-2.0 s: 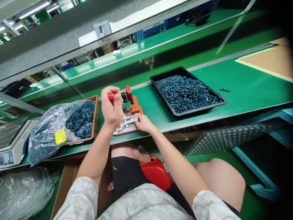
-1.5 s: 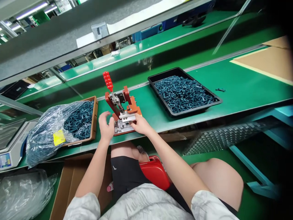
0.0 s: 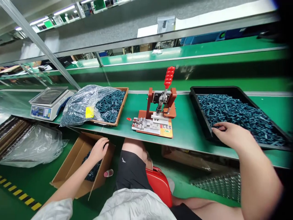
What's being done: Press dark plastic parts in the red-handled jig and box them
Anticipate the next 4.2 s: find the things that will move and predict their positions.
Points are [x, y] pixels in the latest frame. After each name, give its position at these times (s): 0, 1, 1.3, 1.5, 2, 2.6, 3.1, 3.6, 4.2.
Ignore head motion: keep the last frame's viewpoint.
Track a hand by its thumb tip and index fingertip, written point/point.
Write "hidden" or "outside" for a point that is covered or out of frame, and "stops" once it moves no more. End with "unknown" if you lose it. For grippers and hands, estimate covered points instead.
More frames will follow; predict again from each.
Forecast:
slim dark plastic part: hidden [184, 126] [185, 127] [183, 127] [187, 125] [176, 124] hidden hidden [166, 119]
left hand: [108, 146]/[109, 143] [115, 114]/[113, 114] [113, 111]/[115, 109] [114, 112]/[117, 111] [113, 110]/[118, 111] [111, 111]/[114, 109] [111, 113]/[112, 114] [111, 113]/[110, 110] [110, 112]/[111, 109]

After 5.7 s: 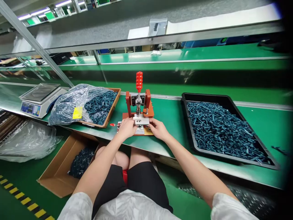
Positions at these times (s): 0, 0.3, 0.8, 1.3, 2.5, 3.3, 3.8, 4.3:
red ribbed press lever: [139, 81] [139, 81] [139, 81] [139, 81] [141, 107] [139, 82] stops
dark plastic assembly: hidden hidden hidden hidden hidden [121, 126] [121, 138] [121, 152]
left hand: [137, 125]/[138, 123] [137, 131]/[139, 125] [137, 130]/[139, 125] [117, 126]/[113, 120] [145, 116]/[147, 104] [124, 124]/[126, 125] [118, 118]/[123, 125] [122, 147]/[119, 139]
right hand: [148, 125]/[146, 125] [142, 125]/[138, 124] [141, 125]/[137, 123] [142, 126]/[136, 122] [144, 126]/[141, 124] [141, 126]/[137, 124] [141, 125]/[138, 124] [141, 142]/[138, 141]

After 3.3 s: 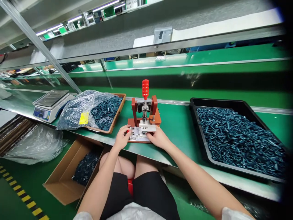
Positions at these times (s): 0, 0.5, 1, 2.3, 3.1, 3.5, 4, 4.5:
dark plastic assembly: [126, 133] [126, 145] [126, 160] hidden hidden hidden hidden hidden
slim dark plastic part: hidden hidden hidden [216, 131] [161, 125] [159, 126] [159, 128] hidden
left hand: [129, 130]/[131, 132] [123, 124]/[128, 131] [127, 155]/[124, 146] [111, 125]/[109, 124] [111, 122]/[114, 115] [137, 129]/[139, 130] [141, 131]/[142, 132] [143, 137]/[145, 131]
right hand: [147, 132]/[143, 131] [147, 132]/[143, 131] [147, 150]/[144, 149] [214, 131]/[218, 131] [162, 125]/[158, 124] [157, 128]/[155, 127] [156, 127]/[156, 125] [146, 133]/[142, 129]

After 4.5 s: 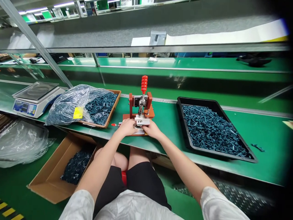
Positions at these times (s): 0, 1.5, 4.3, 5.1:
left hand: [138, 131]/[139, 125] [124, 123]/[123, 119] [151, 89]/[157, 84] [123, 122]/[125, 127]

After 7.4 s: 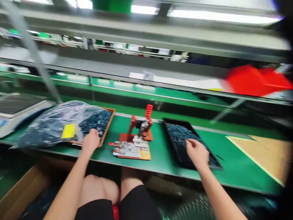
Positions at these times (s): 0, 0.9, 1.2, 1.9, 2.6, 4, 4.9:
left hand: [97, 134]/[97, 134] [101, 134]/[103, 133] [127, 149]/[128, 144] [132, 146]/[133, 148] [133, 147]/[134, 147] [124, 142]/[123, 137] [132, 127]/[129, 120]

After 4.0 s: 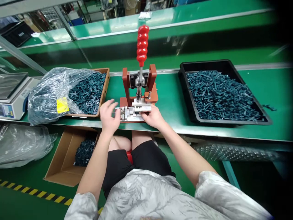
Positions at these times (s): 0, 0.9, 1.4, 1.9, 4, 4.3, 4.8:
slim dark plastic part: hidden hidden hidden hidden hidden [213, 104] [160, 106]
left hand: [120, 109]/[119, 103] [123, 90]/[120, 80] unknown

